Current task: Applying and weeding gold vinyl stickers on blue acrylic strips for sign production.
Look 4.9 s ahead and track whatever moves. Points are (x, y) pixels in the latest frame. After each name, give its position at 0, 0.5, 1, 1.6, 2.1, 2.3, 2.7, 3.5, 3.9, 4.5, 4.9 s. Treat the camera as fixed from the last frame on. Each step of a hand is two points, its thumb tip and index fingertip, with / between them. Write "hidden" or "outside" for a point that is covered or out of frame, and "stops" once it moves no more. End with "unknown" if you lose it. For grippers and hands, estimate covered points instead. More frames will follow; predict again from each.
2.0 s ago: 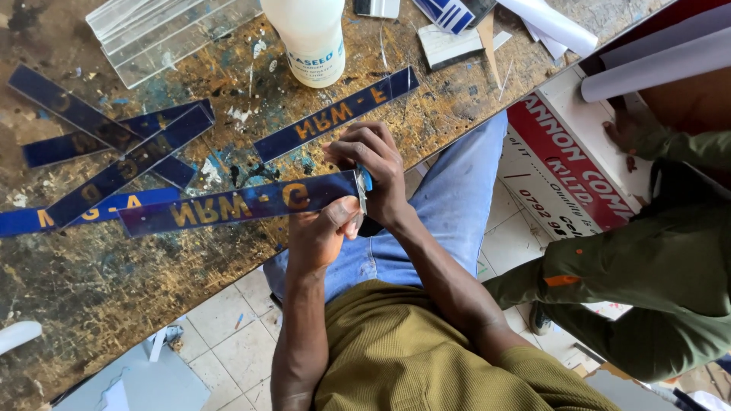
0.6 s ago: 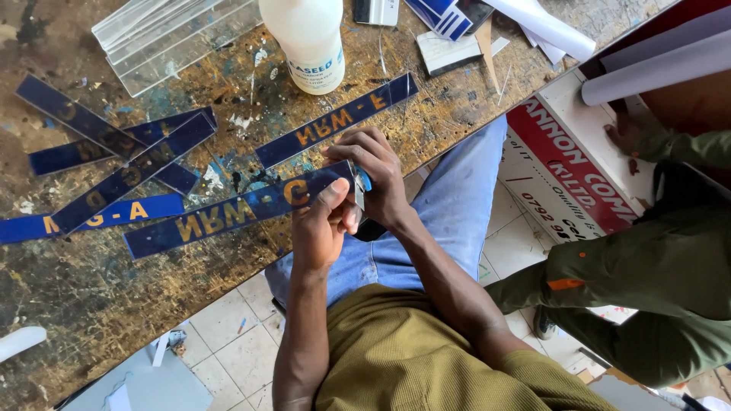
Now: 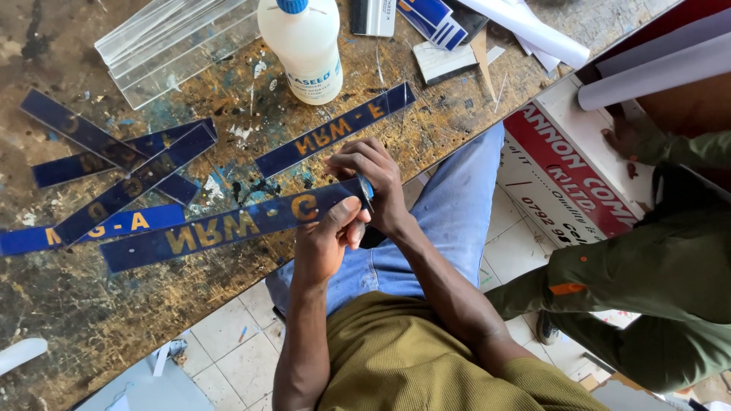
blue acrylic strip with gold NRW - G lettering: (234, 226) (235, 228) (232, 226) (202, 216) (205, 216) (199, 220) (200, 215) (205, 215) stops
blue-handled utility knife: (365, 191) (368, 179) (364, 168) (370, 176) (373, 168) (407, 138) (427, 108) (422, 111) (418, 118) stops
left hand: (354, 199)/(371, 215) (365, 199)/(378, 217) (365, 199)/(377, 218) (328, 198)/(341, 216) (331, 202)/(342, 223) (321, 200)/(335, 218) (320, 192)/(336, 210) (321, 187)/(338, 206) stops
right hand: (331, 163)/(326, 166) (333, 159)/(330, 157) (331, 154)/(333, 151) (336, 177)/(321, 160) (331, 174)/(332, 173) (371, 139)/(367, 128) (415, 115)/(403, 114) (412, 125)/(393, 123) (402, 134)/(385, 124) (401, 135)/(381, 129) (400, 130)/(384, 117)

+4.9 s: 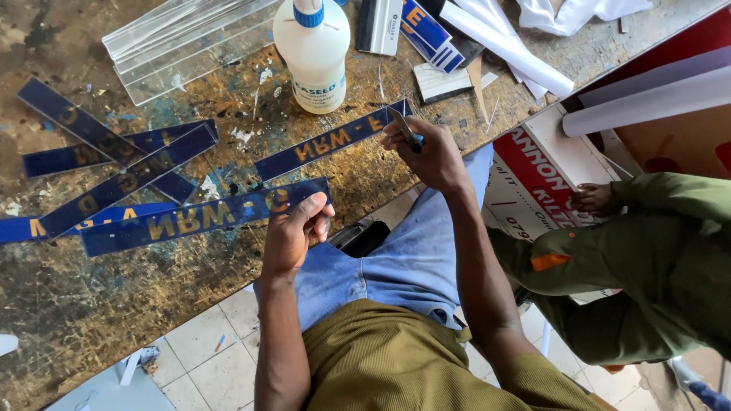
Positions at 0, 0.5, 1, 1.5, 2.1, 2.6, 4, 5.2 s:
blue acrylic strip with gold NRW - G lettering: (207, 216) (208, 216) (206, 218) (205, 216) (202, 218) (201, 221) (235, 211) (235, 212)
blue-handled utility knife: (411, 136) (407, 138) (405, 142) (406, 135) (413, 134) (413, 134) (352, 183) (355, 192)
left hand: (319, 194)/(334, 211) (320, 195)/(335, 212) (318, 195)/(333, 213) (315, 192)/(333, 212) (315, 193)/(331, 211) (314, 191)/(329, 208) (328, 188)/(347, 209) (333, 189)/(358, 213)
right hand: (397, 144)/(383, 131) (392, 144)/(386, 125) (391, 151)/(375, 128) (408, 145)/(390, 104) (396, 152)/(383, 134) (380, 145)/(388, 118) (358, 155)/(346, 184) (358, 161)/(354, 191)

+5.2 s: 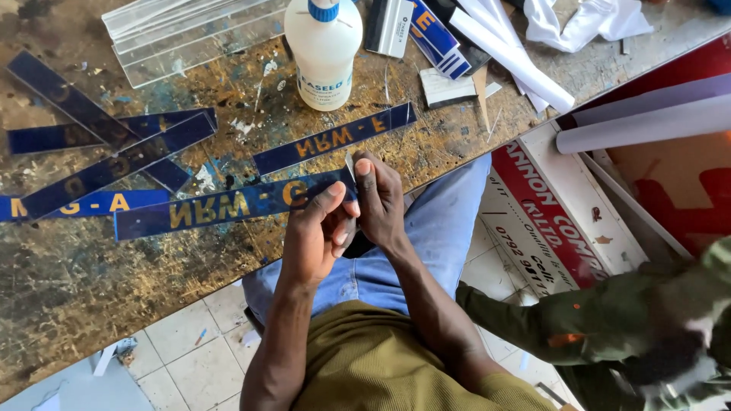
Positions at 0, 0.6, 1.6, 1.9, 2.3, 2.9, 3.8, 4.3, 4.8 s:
blue acrylic strip with gold NRW - G lettering: (235, 204) (236, 198) (234, 197) (227, 206) (214, 221) (209, 227) (222, 260) (221, 257) (224, 250)
blue-handled utility knife: (359, 192) (361, 199) (364, 206) (381, 208) (387, 205) (399, 196) (383, 201) (415, 195) (446, 192)
left hand: (337, 187)/(360, 213) (338, 183)/(360, 209) (337, 177)/(358, 204) (337, 179)/(357, 203) (339, 181)/(351, 204) (334, 184)/(346, 209) (344, 181)/(359, 196) (334, 189)/(346, 211) (340, 189)/(353, 211)
right hand: (364, 161)/(357, 191) (366, 177)/(362, 205) (370, 182)/(361, 207) (409, 194)/(363, 183) (351, 186)/(354, 183) (359, 189)/(362, 176) (352, 182)/(352, 186) (392, 168)/(385, 161) (445, 162)/(441, 175)

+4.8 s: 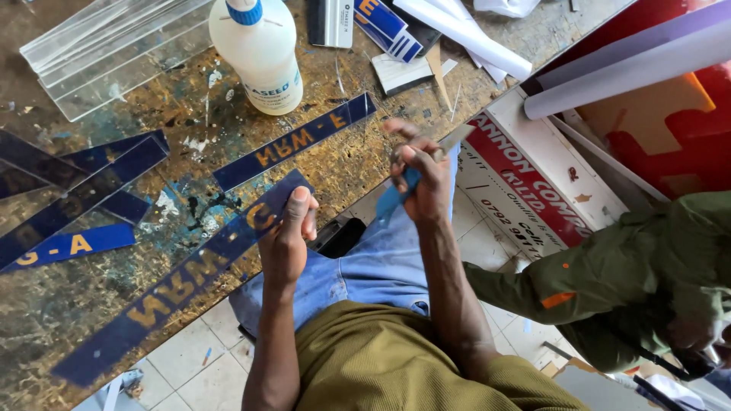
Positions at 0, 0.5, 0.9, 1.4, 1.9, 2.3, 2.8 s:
blue acrylic strip with gold NRW - G lettering: (190, 275) (207, 238) (250, 206) (241, 207) (212, 223) (221, 197) (241, 165)
blue-handled utility knife: (411, 178) (434, 163) (375, 196) (380, 183) (387, 137) (356, 174) (385, 177)
left hand: (302, 193)/(321, 213) (333, 192)/(344, 217) (350, 189)/(364, 216) (349, 208)/(359, 236) (329, 197)/(340, 223) (325, 200)/(333, 224) (327, 163)/(337, 160)
right hand: (406, 148)/(404, 162) (411, 147)/(418, 124) (361, 180)/(343, 167) (374, 147)/(359, 155) (365, 130)/(373, 111) (340, 171)/(335, 174) (363, 163)/(363, 169)

